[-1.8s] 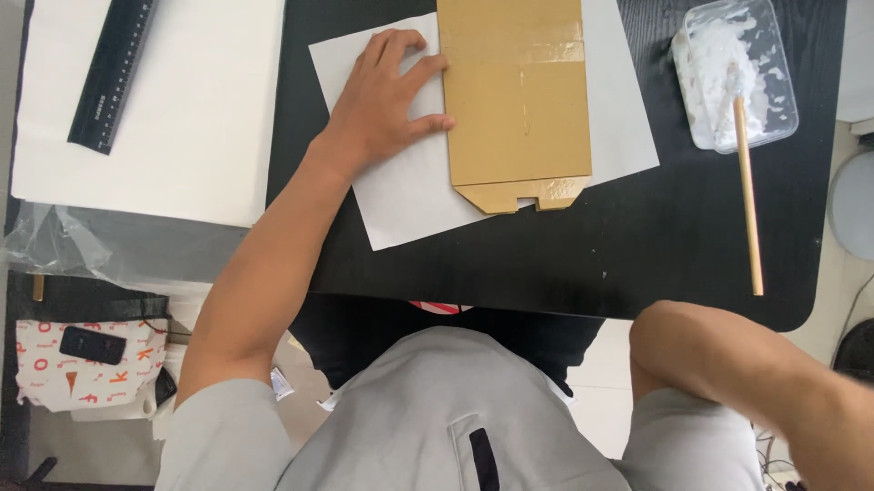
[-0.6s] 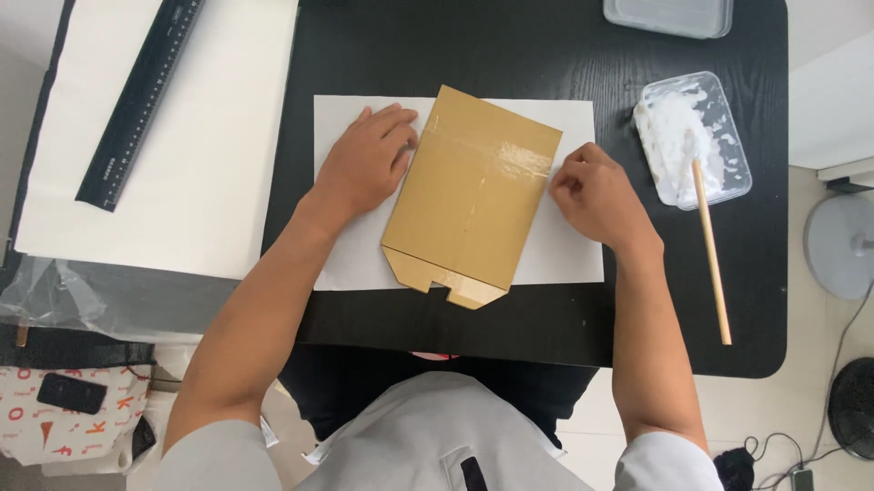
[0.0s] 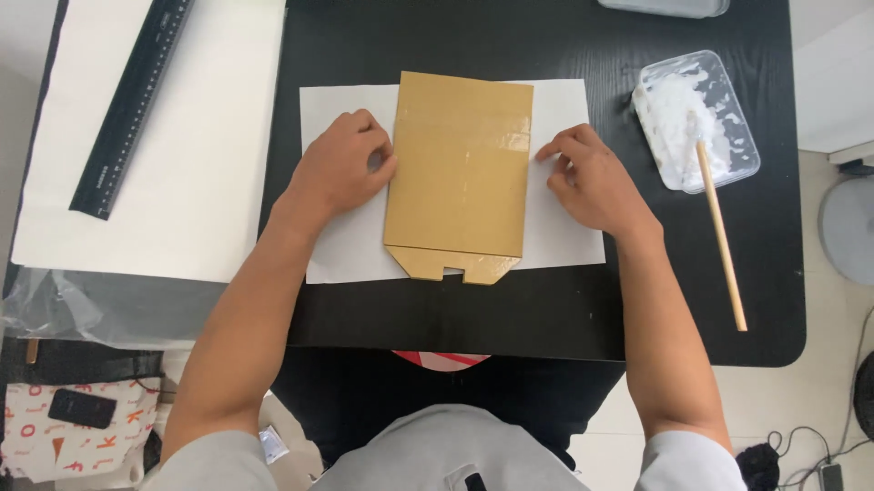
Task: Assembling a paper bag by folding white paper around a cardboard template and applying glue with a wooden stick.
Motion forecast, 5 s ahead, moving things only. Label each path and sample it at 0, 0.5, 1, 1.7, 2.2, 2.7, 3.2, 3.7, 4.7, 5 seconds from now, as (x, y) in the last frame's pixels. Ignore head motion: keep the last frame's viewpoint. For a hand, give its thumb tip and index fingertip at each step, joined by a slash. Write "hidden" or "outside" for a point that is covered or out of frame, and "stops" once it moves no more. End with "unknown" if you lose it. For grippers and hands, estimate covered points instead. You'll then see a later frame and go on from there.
brown cardboard template: (459, 175) (461, 159) (469, 154) (474, 173) (467, 157) (464, 179) (466, 168) (470, 156) stops
white paper sheet: (452, 276) (452, 276) (452, 276) (452, 276) (452, 276) (467, 316) (469, 294) (465, 283) (462, 278) (465, 271)
left hand: (394, 156)/(380, 164) (390, 160)/(396, 131) (387, 158)/(395, 135) (398, 179)/(403, 148) (391, 162)/(407, 129) (388, 168)/(398, 134) (389, 167)/(395, 163) (390, 171)/(399, 138) (392, 161)/(387, 136) (395, 165)/(395, 139)
right hand: (561, 183)/(537, 157) (557, 165)/(542, 149) (563, 154)/(543, 138) (579, 174)/(542, 164) (574, 175)/(534, 140) (566, 181)/(534, 175) (575, 182)/(534, 161) (570, 182)/(534, 148) (563, 176)/(534, 147) (565, 160)/(535, 141)

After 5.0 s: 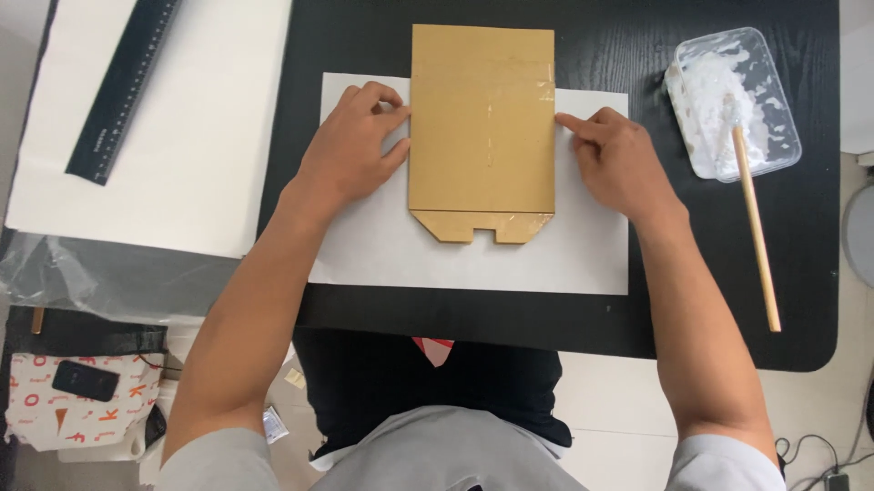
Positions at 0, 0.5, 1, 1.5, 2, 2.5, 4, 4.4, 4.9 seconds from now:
white paper sheet: (478, 252) (483, 246) (482, 245) (479, 243) (475, 241) (475, 241) (487, 241) (490, 240) (496, 242)
left hand: (406, 139)/(407, 111) (405, 141)/(404, 104) (406, 142)/(403, 108) (402, 138)/(402, 107) (400, 134)/(404, 101) (401, 134)/(405, 102) (426, 131)/(438, 90) (415, 140)/(462, 105) (404, 149)/(408, 97)
right hand: (589, 139)/(557, 118) (571, 166)/(557, 111) (585, 164)/(551, 127) (582, 166)/(550, 125) (578, 168)/(551, 125) stops

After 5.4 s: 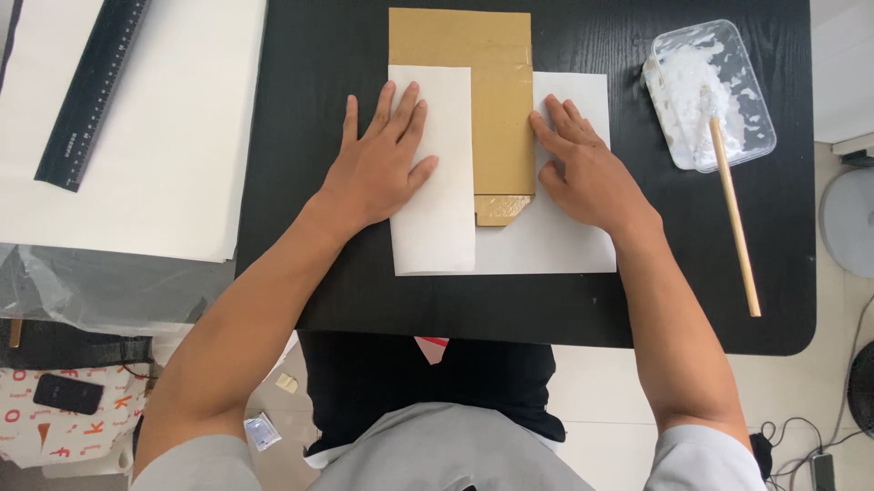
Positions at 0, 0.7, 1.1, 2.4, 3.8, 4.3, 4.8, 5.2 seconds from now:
white paper sheet: (467, 184) (471, 182) (471, 180) (469, 180) (467, 176) (466, 178) (454, 187) (448, 191)
left hand: (434, 158)/(421, 102) (451, 178)/(454, 122) (452, 179)/(453, 122) (458, 196)/(458, 127) (464, 214)/(464, 131) (463, 215)/(461, 117) (456, 260)/(460, 245) (510, 347)/(512, 309)
right hand: (554, 163)/(533, 114) (550, 149)/(593, 94) (563, 145)/(611, 94) (529, 151)/(513, 132) (461, 187)/(463, 120) (478, 173)/(486, 114) (599, 191)/(607, 139) (478, 301)/(464, 275)

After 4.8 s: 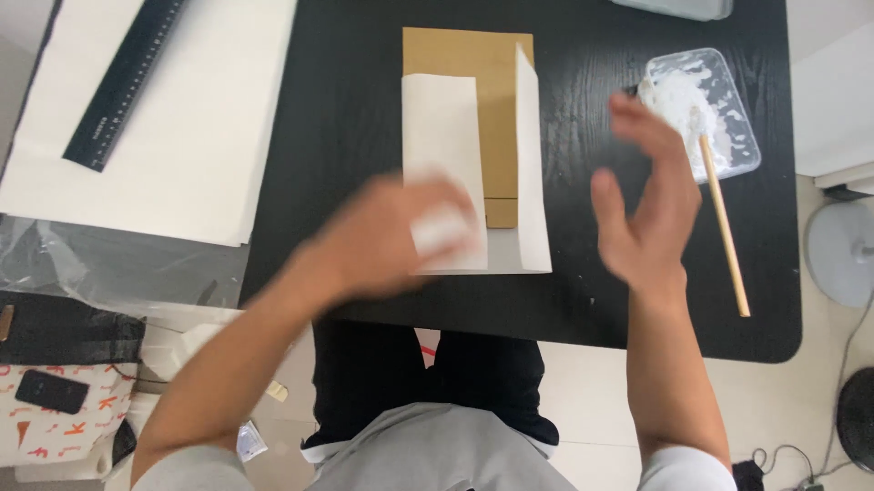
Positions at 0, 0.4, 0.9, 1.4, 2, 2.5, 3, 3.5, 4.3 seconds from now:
brown cardboard template: (489, 125) (489, 125) (489, 125) (470, 120) (469, 117) (470, 118) (471, 116) (485, 117) (485, 117)
white paper sheet: (467, 170) (460, 176) (474, 237) (470, 235) (470, 235) (470, 235) (471, 234) (480, 236) (475, 176)
left hand: (466, 239)/(469, 227) (513, 327)/(515, 291) (438, 261)/(424, 223) (430, 221)/(401, 175) (420, 208)/(399, 173) (420, 209)/(398, 174) (402, 185)/(362, 127) (391, 149)/(353, 89) (466, 205)/(472, 158)
right hand: (604, 171)/(612, 126) (487, 275)/(475, 250) (565, 224)/(577, 221) (528, 206)/(544, 173) (522, 222)/(541, 172) (522, 222)/(542, 172) (523, 212)/(549, 159) (542, 196)/(549, 157) (541, 193)/(546, 166)

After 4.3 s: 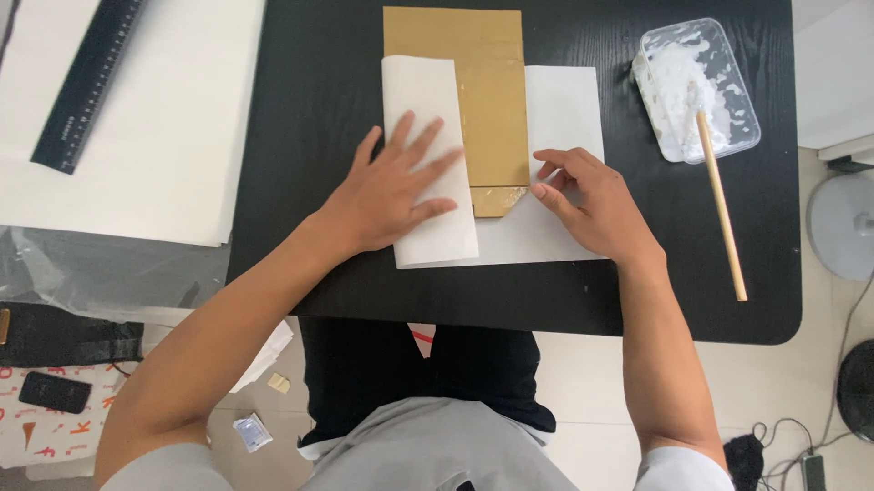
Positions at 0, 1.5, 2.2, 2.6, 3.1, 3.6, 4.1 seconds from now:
left hand: (452, 201)/(457, 151) (462, 170)/(454, 123) (462, 171)/(454, 122) (462, 172)/(454, 116) (456, 161)/(455, 116) (441, 151)/(457, 118) (442, 151)/(453, 113)
right hand: (529, 186)/(534, 157) (518, 188)/(514, 160) (534, 170)/(574, 135) (572, 167)/(606, 111) (583, 156)/(593, 172) (452, 177)/(473, 174) (453, 169)/(468, 108)

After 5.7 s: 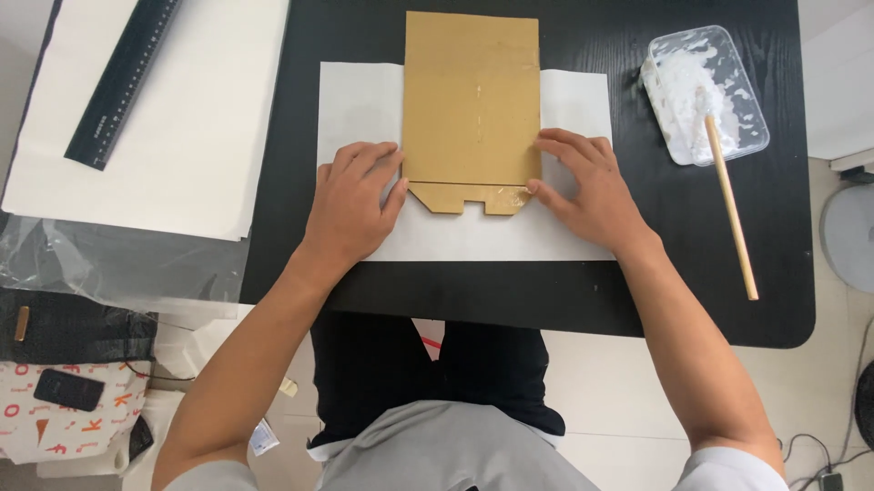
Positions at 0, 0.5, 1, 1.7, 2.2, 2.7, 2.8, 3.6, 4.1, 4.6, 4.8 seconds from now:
left hand: (406, 179)/(400, 158) (405, 179)/(400, 160) (405, 178)/(401, 161) (423, 203)/(397, 161) (425, 202)/(397, 160) (423, 202)/(397, 158) (422, 202)/(397, 158) (422, 203)/(398, 161) (405, 180)/(366, 137) (370, 129)/(341, 76) (363, 106)/(351, 82)
right hand: (524, 183)/(535, 142) (515, 203)/(531, 146) (512, 209)/(531, 147) (512, 209)/(531, 146) (511, 207)/(530, 145) (510, 206)/(530, 145) (510, 206)/(530, 145) (513, 205)/(531, 143) (513, 206)/(532, 143) (519, 206)/(531, 142) (522, 204)/(531, 142)

